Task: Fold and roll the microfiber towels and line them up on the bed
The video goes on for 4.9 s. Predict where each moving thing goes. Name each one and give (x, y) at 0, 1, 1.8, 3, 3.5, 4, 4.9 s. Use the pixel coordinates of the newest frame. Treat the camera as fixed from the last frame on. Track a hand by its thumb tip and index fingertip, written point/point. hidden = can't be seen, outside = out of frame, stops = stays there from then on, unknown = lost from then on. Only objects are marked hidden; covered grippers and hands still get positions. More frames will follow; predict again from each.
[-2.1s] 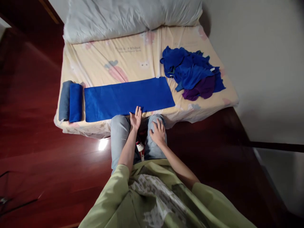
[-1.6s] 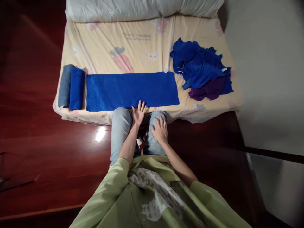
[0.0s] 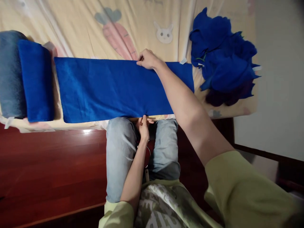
blue microfiber towel: (127, 89) (129, 87) hidden hidden hidden hidden (123, 54)
right hand: (133, 62)/(138, 63) (139, 52)/(141, 49) unknown

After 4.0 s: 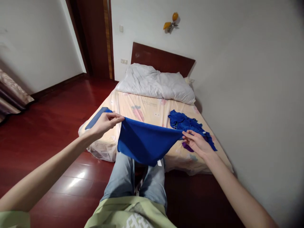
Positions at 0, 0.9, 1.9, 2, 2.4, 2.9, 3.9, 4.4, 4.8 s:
blue microfiber towel: (147, 141) (142, 115) (140, 126) stops
left hand: (124, 118)/(123, 121) (125, 123)/(123, 125) (129, 125)/(124, 129) (130, 121)/(126, 124) (129, 113)/(128, 114) (123, 130)/(121, 128) (122, 135)/(121, 138) (123, 136)/(122, 138) (135, 127)/(135, 123)
right hand: (181, 133)/(186, 132) (153, 126)/(157, 128) (152, 137)/(153, 140) (152, 137)/(153, 140) (153, 137)/(153, 140) (152, 137)/(153, 140) (153, 138)/(153, 140) (153, 138)/(154, 140) (146, 131)/(146, 126)

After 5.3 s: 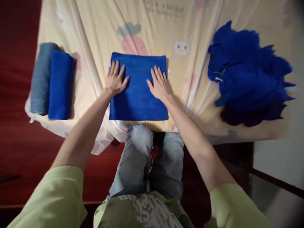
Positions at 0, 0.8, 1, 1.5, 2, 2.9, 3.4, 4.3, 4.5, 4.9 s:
left hand: (127, 78)/(123, 66) (122, 123)/(126, 110) (118, 124)/(119, 113) (117, 116)/(116, 110) (110, 116)/(117, 111) (119, 119)/(118, 109) (111, 113)/(112, 107) (119, 116)/(119, 103) (115, 114)/(116, 105) (110, 114)/(112, 106)
right hand: (149, 79)/(152, 69) (156, 117)/(153, 105) (162, 121)/(159, 113) (166, 112)/(163, 109) (168, 108)/(164, 107) (167, 109)/(165, 110) (167, 109)/(165, 109) (161, 115)/(158, 105) (165, 113)/(160, 105) (165, 112)/(163, 106)

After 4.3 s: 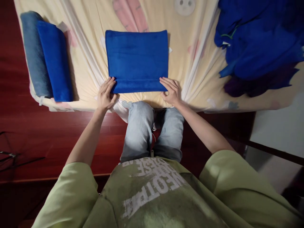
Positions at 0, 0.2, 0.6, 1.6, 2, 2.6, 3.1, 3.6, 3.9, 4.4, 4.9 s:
blue microfiber towel: (138, 62) (137, 61) (137, 64) (137, 72) (137, 72) (138, 72) (139, 72) (138, 74) stops
left hand: (120, 94)/(118, 81) (116, 92)/(115, 82) (111, 93)/(111, 84) (109, 90)/(108, 89) (108, 87)/(108, 87) (107, 87)/(106, 88) (107, 90)/(105, 84) (116, 100)/(120, 90) (116, 97)/(119, 84) (116, 93)/(116, 83) (110, 90)/(109, 83)
right hand: (161, 91)/(158, 80) (165, 88)/(159, 80) (165, 87)/(163, 81) (167, 85)/(166, 83) (167, 82)/(165, 82) (168, 81)/(167, 80) (169, 81)/(169, 81) (162, 94)/(157, 84) (160, 92)/(155, 81) (163, 90)/(159, 80) (167, 88)/(166, 83)

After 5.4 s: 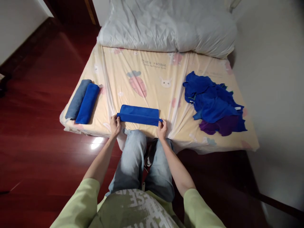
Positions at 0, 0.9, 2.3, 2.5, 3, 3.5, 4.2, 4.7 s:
left hand: (118, 117)/(118, 115) (119, 118)/(118, 114) (123, 120)/(123, 114) (122, 120)/(121, 114) (118, 118)/(117, 114) (120, 117)/(118, 114) (125, 122)/(128, 117) (121, 120)/(125, 119)
right hand: (160, 121)/(160, 119) (159, 121)/(160, 119) (158, 124)/(155, 118) (158, 123)/(157, 118) (158, 120)/(160, 118) (157, 118)/(159, 118) (155, 122)/(152, 118) (153, 116)/(150, 114)

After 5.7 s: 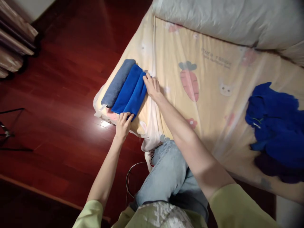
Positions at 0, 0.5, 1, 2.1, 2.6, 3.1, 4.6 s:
purple microfiber towel: (280, 171) (280, 171) (280, 171) outside outside outside outside
left hand: (129, 118)/(135, 115) (176, 187)/(183, 173) (181, 186)/(181, 169) (180, 183)/(181, 168) (185, 186)/(185, 170) outside/(233, 202) unknown
right hand: (145, 79)/(142, 77) (185, 146)/(184, 135) (237, 174)/(234, 165) outside unknown

